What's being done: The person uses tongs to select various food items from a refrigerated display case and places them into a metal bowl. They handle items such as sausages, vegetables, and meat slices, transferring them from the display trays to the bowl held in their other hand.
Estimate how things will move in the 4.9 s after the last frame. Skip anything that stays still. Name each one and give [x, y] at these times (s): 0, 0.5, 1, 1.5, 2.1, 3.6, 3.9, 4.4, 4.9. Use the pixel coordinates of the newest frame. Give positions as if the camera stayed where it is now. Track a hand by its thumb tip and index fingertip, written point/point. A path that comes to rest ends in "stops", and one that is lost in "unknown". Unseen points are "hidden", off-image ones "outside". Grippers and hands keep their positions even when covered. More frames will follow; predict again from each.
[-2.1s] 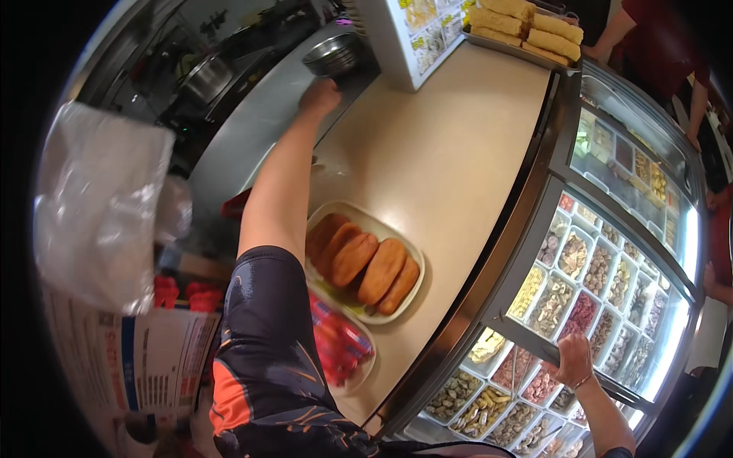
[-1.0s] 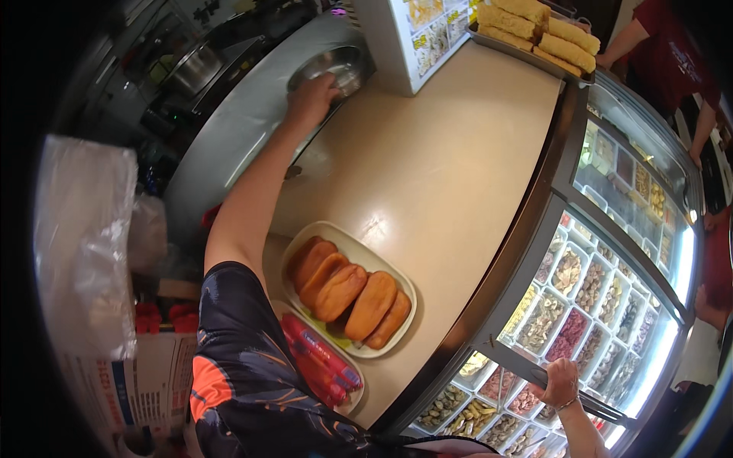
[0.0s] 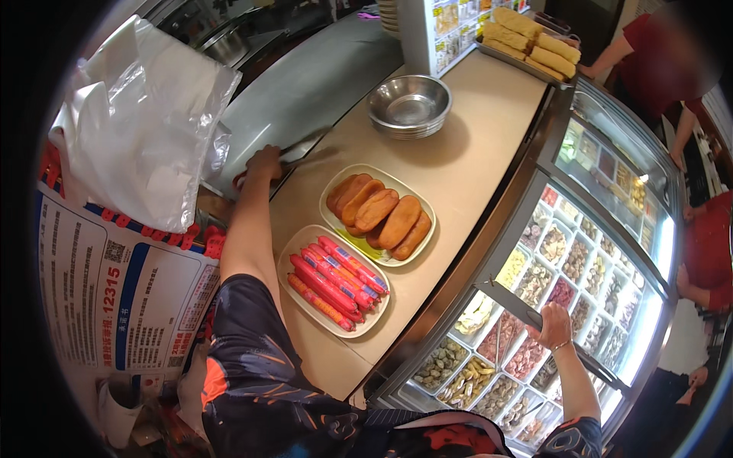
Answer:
steel bowl: hidden hidden hidden [413, 95] [415, 60] [396, 395] [411, 394] [409, 388] [437, 376]
red-handled metal tongs: [281, 160] [380, 171] [539, 326] [495, 349] [484, 373] [506, 430] [489, 426] [482, 428] [492, 423]
left hand: [278, 170]/[276, 148] [363, 151]/[372, 154] [434, 121]/[433, 99] [404, 106]/[399, 101] [365, 69]/[387, 74] [372, 407]/[368, 388] [388, 402]/[386, 385] [385, 398]/[383, 384] [416, 376]/[413, 360]
right hand: [529, 327]/[544, 314] [497, 305]/[504, 281] [496, 382]/[510, 368] [478, 400]/[493, 389] [469, 420]/[478, 406] [513, 452]/[516, 441] [501, 442]/[510, 440] [489, 438]/[499, 441] [505, 437]/[505, 433]

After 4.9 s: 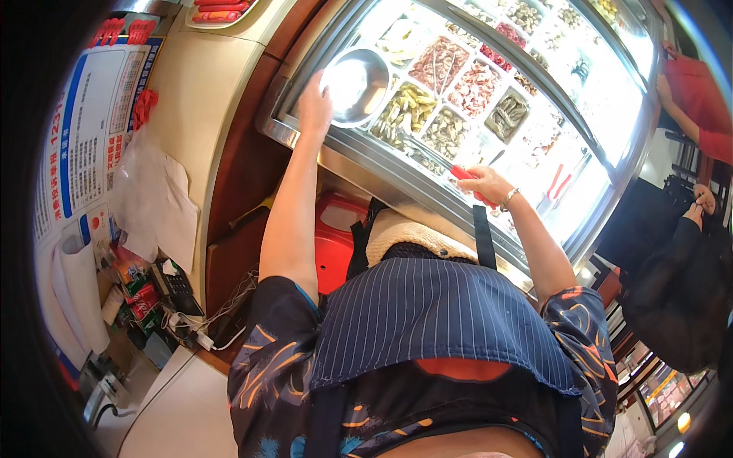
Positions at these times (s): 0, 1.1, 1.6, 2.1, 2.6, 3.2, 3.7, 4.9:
steel bowl: [355, 87] [366, 91] [367, 88] [372, 95] [370, 87] [366, 88] [368, 88] [431, 108]
red-handled metal tongs: [441, 161] [436, 153] [431, 146] [422, 138] [432, 150] [439, 151] [439, 146] [528, 184]
portion of yellowish shellfish: hidden [368, 98] [371, 99] [374, 107] [373, 98] [373, 93] [375, 97] [431, 108]
left hand: [328, 86]/[325, 71] [344, 84]/[340, 73] [344, 84]/[340, 73] [349, 86]/[345, 76] [345, 83]/[342, 77] [346, 82]/[340, 75] [345, 83]/[342, 78] [408, 95]/[410, 92]
right hand: [461, 184]/[463, 185] [458, 181]/[463, 185] [437, 166]/[451, 171] [436, 166]/[446, 168] [449, 170]/[459, 180] [448, 175]/[456, 183] [465, 159]/[468, 153] [519, 233]/[526, 231]

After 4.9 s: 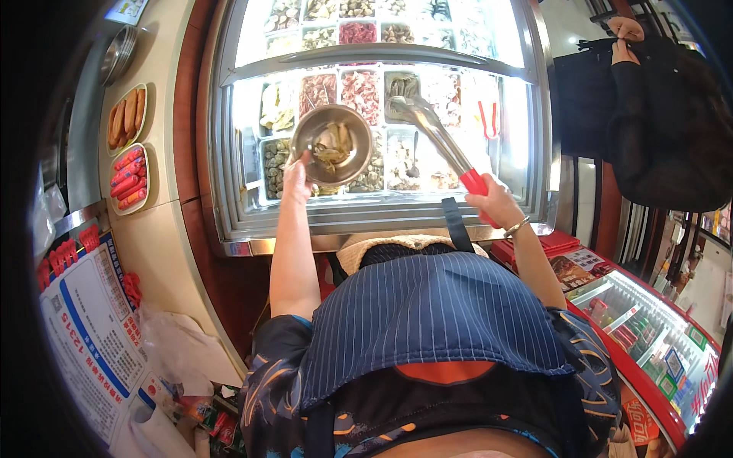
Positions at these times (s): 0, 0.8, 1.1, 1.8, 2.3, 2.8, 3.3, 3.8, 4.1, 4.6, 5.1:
steel bowl: [332, 145] [357, 162] [363, 156] [384, 140] [393, 130] [366, 147] [369, 148] [381, 136] [360, 136] [257, 152] [255, 190]
red-handled metal tongs: [447, 149] [473, 132] [475, 127] [486, 147] [459, 149] [467, 138] [483, 141] [466, 157] [445, 158] [398, 157] [381, 195]
portion of yellowish shellfish: [332, 145] [357, 161] [362, 156] [383, 141] [388, 134] [360, 154] [362, 155] [376, 145] [359, 148] [263, 163] [261, 199]
portion of pale pink squid: [442, 101] [442, 101] [442, 101] [442, 101] [404, 119] [371, 140] [374, 141] [387, 126] [365, 122] [266, 128] [261, 166]
left hand: [307, 150]/[307, 145] [331, 156]/[330, 156] [337, 149]/[338, 154] [359, 130]/[361, 136] [367, 124]/[368, 129] [337, 144]/[341, 147] [341, 147]/[342, 150] [352, 131]/[355, 135] [329, 141]/[337, 139] [233, 178]/[245, 168] [237, 214]/[248, 200]
right hand: [466, 197]/[476, 189] [496, 135]/[489, 128] [486, 126]/[481, 121] [496, 171]/[497, 166] [487, 187]/[493, 168] [484, 160]/[487, 152] [496, 165]/[499, 159] [490, 195]/[492, 183] [475, 198]/[481, 175] [436, 193]/[438, 173] [412, 217]/[415, 198]

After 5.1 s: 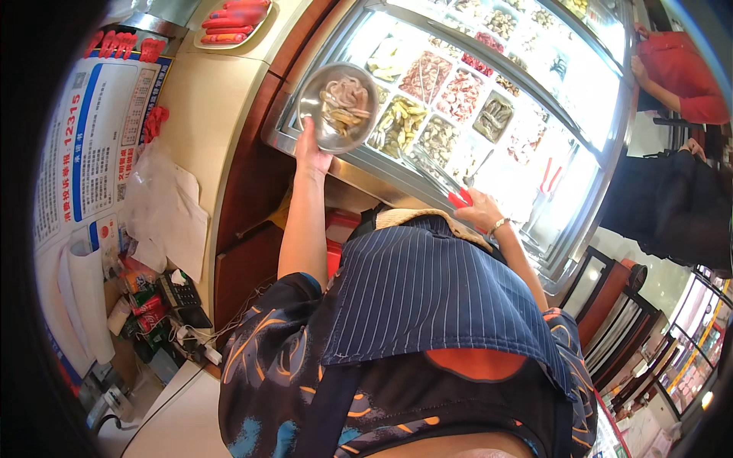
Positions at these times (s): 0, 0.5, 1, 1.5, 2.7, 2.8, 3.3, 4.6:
steel bowl: [338, 108] [382, 88] [394, 91] [319, 90] [324, 112] [322, 111] [337, 110] [545, 136]
red-handled metal tongs: [441, 180] [455, 175] [457, 176] [454, 180] [452, 180] [451, 181] [476, 181] [594, 203]
portion of yellowish shellfish: [338, 118] [368, 97] [380, 101] [312, 107] [313, 122] [312, 122] [326, 116] [532, 146]
portion of pale pink squid: [347, 95] [389, 82] [398, 83] [324, 86] [326, 112] [326, 112] [339, 109] [524, 117]
left hand: [308, 116]/[324, 113] [341, 84]/[354, 82] [343, 83]/[369, 80] [278, 103]/[292, 90] [287, 117]/[300, 110] [287, 117]/[300, 111] [301, 114]/[313, 108] [520, 136]/[512, 123]
right hand: [458, 213]/[466, 200] [460, 216]/[470, 205] [462, 218]/[471, 209] [461, 217]/[469, 210] [449, 214]/[463, 209] [447, 212]/[462, 207] [468, 224]/[480, 215] [586, 246]/[591, 230]

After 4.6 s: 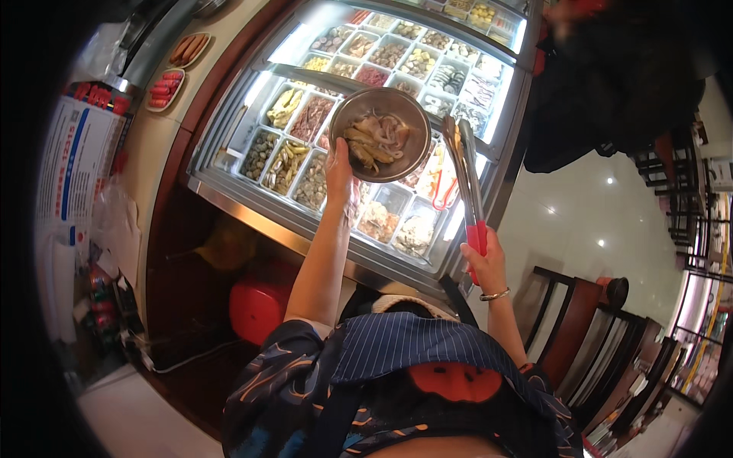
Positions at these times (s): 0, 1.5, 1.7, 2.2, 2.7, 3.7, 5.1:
steel bowl: [380, 135] [427, 147] [427, 146] [447, 113] [442, 75] [460, 14] [450, 9]
red-handled metal tongs: [468, 195] [497, 113] [493, 94] [526, 64] [526, 18] outside outside
portion of yellowish shellfish: [366, 149] [424, 164] [426, 162] [448, 128] [440, 86] [462, 17] [451, 16]
portion of pale pink squid: [386, 131] [431, 143] [429, 141] [450, 110] [445, 71] [461, 14] [452, 7]
left hand: [338, 140]/[347, 133] [404, 163]/[401, 160] [409, 163]/[403, 159] [433, 126]/[426, 124] [428, 82]/[421, 85] [452, 6]/[445, 15] [438, 11]/[433, 17]
right hand: [465, 247]/[476, 229] [528, 161]/[521, 148] [527, 139]/[519, 124] [542, 94]/[533, 88] [537, 42]/[537, 38] outside [470, 3]/outside

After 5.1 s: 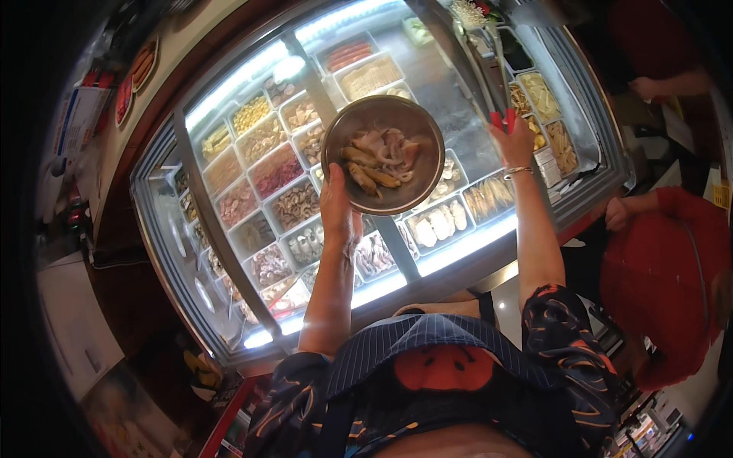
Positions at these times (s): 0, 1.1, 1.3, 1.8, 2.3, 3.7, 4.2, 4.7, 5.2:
steel bowl: [383, 155] [470, 120] [464, 115] [457, 112] [460, 116] [425, 86] [423, 77] [421, 65] [424, 73]
red-handled metal tongs: [490, 82] [519, 129] [511, 137] [533, 147] [540, 150] [462, 47] [444, 34] [461, 69] [477, 43]
sliding glass display lid: [441, 137] [296, 170] stops
portion of yellowish shellfish: [368, 171] [459, 132] [454, 127] [449, 120] [453, 123] [421, 96] [420, 87] [419, 74] [422, 84]
portion of pale pink squid: [391, 150] [474, 119] [469, 116] [461, 114] [464, 117] hidden hidden hidden hidden
bunch of thin brown mushrooms: [519, 100] [519, 100] [519, 100] [519, 100] [519, 100] [435, 73] [429, 65] [432, 56] [436, 62]
pale green vegetable slices: [419, 31] [419, 31] [419, 31] [419, 31] [419, 31] [419, 31] [419, 31] [410, 50] [411, 70]
left hand: [330, 167]/[346, 156] [436, 120]/[440, 118] [436, 115]/[437, 113] [432, 112]/[436, 112] [436, 115]/[443, 116] [404, 96]/[405, 96] [405, 87]/[406, 88] [401, 73]/[402, 74] [405, 80]/[405, 82]
right hand: [487, 127]/[505, 123] [520, 154]/[532, 152] [514, 157]/[524, 152] [536, 169]/[539, 168] [543, 172]/[544, 171] [480, 64]/[483, 57] [463, 48]/[465, 43] [478, 82]/[478, 66] [492, 58]/[495, 49]

